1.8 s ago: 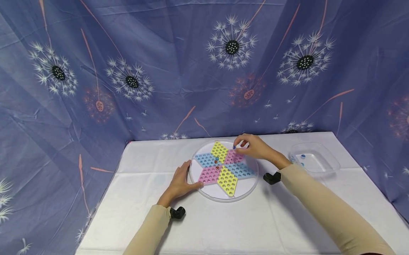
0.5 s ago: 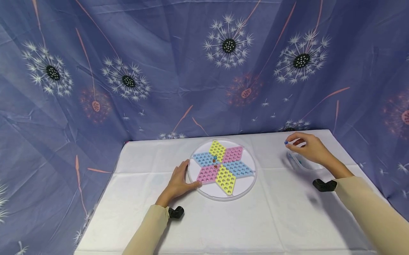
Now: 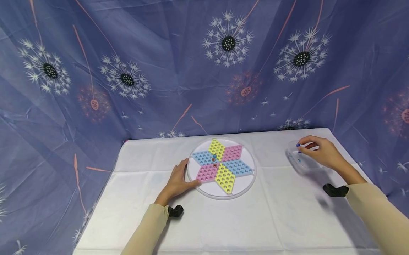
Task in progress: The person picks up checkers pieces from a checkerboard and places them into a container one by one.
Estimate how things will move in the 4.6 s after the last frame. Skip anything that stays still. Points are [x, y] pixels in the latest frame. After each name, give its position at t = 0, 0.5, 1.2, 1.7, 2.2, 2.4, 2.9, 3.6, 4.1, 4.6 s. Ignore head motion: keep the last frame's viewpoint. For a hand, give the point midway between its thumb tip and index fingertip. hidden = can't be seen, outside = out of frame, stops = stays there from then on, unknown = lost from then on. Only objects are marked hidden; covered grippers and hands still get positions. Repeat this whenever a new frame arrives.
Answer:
right hand: [303, 147] [303, 147] [300, 150] [300, 150] [300, 149] [301, 147] [300, 147] [297, 140] [289, 135] [282, 133]

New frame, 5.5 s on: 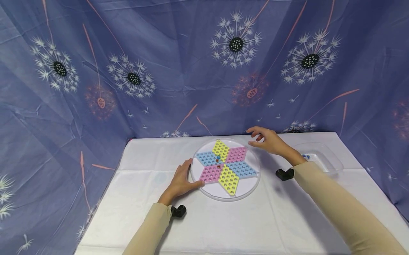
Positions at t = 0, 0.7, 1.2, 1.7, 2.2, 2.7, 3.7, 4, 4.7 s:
light blue marble: [219, 157] [219, 157] [219, 157] [219, 157] [219, 157] [218, 157] [218, 157] [220, 155] [222, 142]
right hand: [252, 138] [229, 147] [222, 153] [221, 158] [222, 158] [222, 158] [222, 158] [223, 157] [225, 144]

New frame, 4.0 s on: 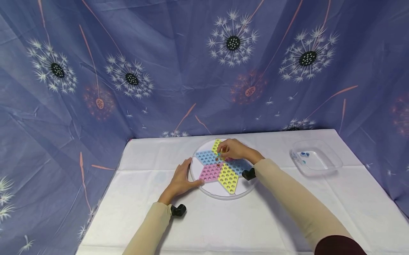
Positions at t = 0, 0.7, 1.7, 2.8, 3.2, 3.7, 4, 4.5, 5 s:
light blue marble: [219, 154] [221, 141] [221, 138] [250, 138] [270, 138] [295, 142] [307, 144] [311, 146] [307, 151]
right hand: [222, 156] [224, 143] [224, 140] [255, 140] [274, 140] [300, 142] [311, 145] [315, 146] [310, 150]

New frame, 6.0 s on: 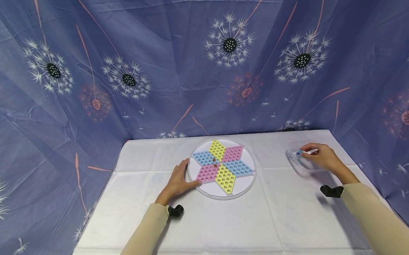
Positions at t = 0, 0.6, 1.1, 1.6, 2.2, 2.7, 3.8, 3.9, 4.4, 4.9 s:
light blue marble: [301, 151] hidden hidden [304, 161] stops
right hand: [304, 152] [304, 151] [304, 149] [300, 144] [288, 140] [276, 140] [239, 147] [236, 148] [223, 156] [218, 164]

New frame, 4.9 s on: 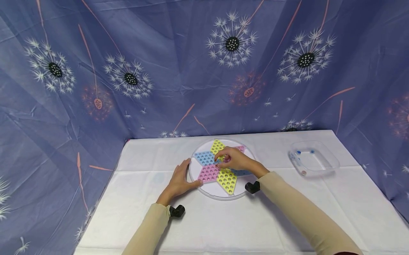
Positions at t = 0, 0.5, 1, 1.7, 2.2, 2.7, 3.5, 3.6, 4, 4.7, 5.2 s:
red marble: [217, 165] [217, 165] [217, 165] [217, 165] [218, 156] [219, 152] [223, 151] [226, 150] [241, 148] [279, 142] [300, 142]
right hand: [220, 164] [220, 168] [220, 167] [221, 166] [221, 157] [221, 154] [226, 152] [229, 152] [244, 149] [281, 143] [302, 144]

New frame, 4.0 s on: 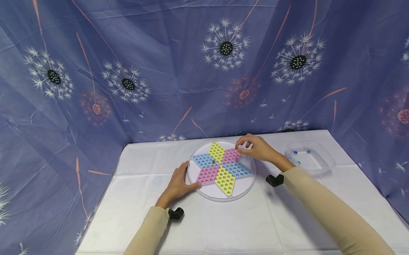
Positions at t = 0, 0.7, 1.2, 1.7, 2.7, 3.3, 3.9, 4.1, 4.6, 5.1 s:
red marble: [237, 149] [273, 142] [294, 142] [298, 145] [298, 149] [298, 161] stops
right hand: [241, 150] [277, 143] [297, 143] [302, 147] [301, 151] [303, 148] [302, 147] [301, 146] [297, 142] [293, 141]

